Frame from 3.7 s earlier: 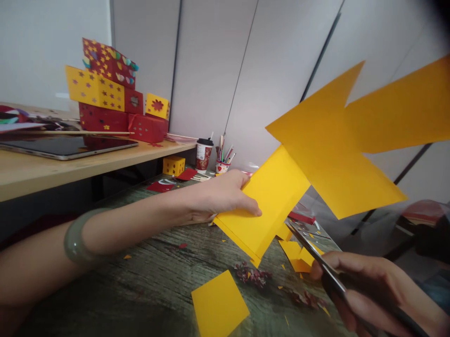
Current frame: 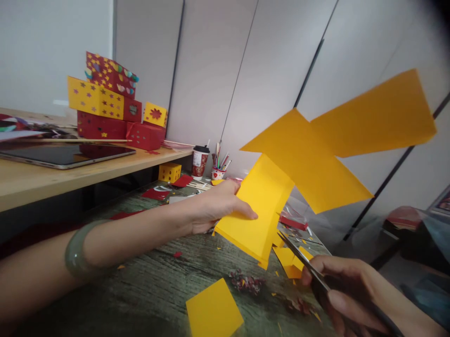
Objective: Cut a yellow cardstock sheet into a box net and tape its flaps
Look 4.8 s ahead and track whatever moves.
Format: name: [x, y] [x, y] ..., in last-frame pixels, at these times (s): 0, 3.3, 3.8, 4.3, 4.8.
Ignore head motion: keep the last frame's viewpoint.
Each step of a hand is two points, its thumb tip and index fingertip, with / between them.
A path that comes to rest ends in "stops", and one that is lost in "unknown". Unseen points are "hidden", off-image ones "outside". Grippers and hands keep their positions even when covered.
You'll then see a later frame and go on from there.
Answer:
yellow cardstock box net: [290, 157] [302, 210] [300, 209] [266, 162] [257, 158]
black-handled scissors: [315, 274] hidden hidden hidden [312, 250]
left hand: [258, 219]/[268, 207] [259, 236]/[258, 227] [261, 235]/[260, 229] [252, 193]/[258, 196] [254, 193]/[260, 193]

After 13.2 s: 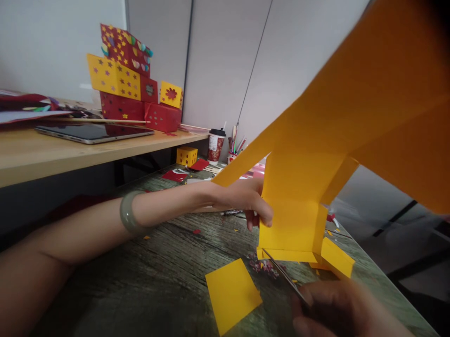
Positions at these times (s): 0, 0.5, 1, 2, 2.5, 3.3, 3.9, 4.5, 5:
yellow cardstock box net: [309, 164] [304, 152] [238, 171] [235, 176] [225, 177] [276, 153] [292, 207] [274, 192] [279, 180]
black-handled scissors: hidden [303, 272] [347, 247] [344, 248] [345, 244] [360, 235] [349, 272] [345, 245] [371, 242]
left hand: [276, 225]/[289, 222] [275, 189]/[276, 188] [296, 222]/[289, 217] [294, 221]/[290, 221] [287, 217]/[286, 217] [280, 220]/[282, 211] [280, 218]/[285, 219] [289, 237]/[291, 218] [301, 224]/[287, 176]

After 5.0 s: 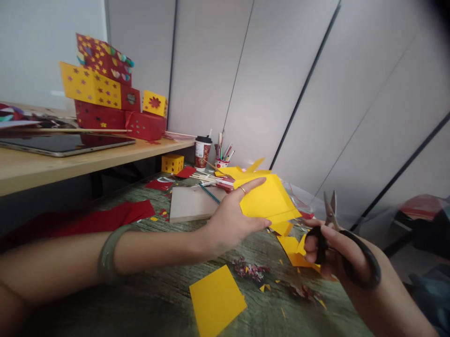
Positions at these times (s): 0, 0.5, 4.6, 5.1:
yellow cardstock box net: [257, 185] [233, 158] [291, 213] [291, 150]
black-handled scissors: [333, 236] [300, 253] hidden hidden
left hand: [276, 225]/[265, 181] [270, 216]/[259, 173] [226, 220]/[267, 236] [233, 193]/[267, 185]
right hand: [313, 226]/[307, 239] [280, 251]/[286, 281] unknown

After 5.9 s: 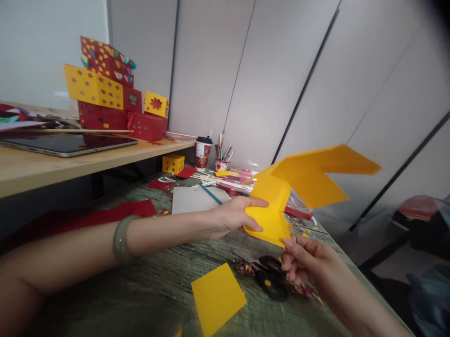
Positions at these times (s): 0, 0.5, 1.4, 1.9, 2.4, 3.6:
yellow cardstock box net: [287, 174] [229, 159] [252, 190] [280, 218] [279, 231] [277, 234]
left hand: [263, 229]/[269, 203] [238, 189]/[246, 176] [250, 198]/[263, 184] [234, 245]/[258, 205] [223, 241]/[251, 227] [215, 244]/[244, 231]
right hand: [281, 240]/[288, 262] outside/[175, 325] [287, 222]/[263, 217] [338, 206]/[311, 202] [321, 221]/[308, 218] [321, 229]/[307, 224]

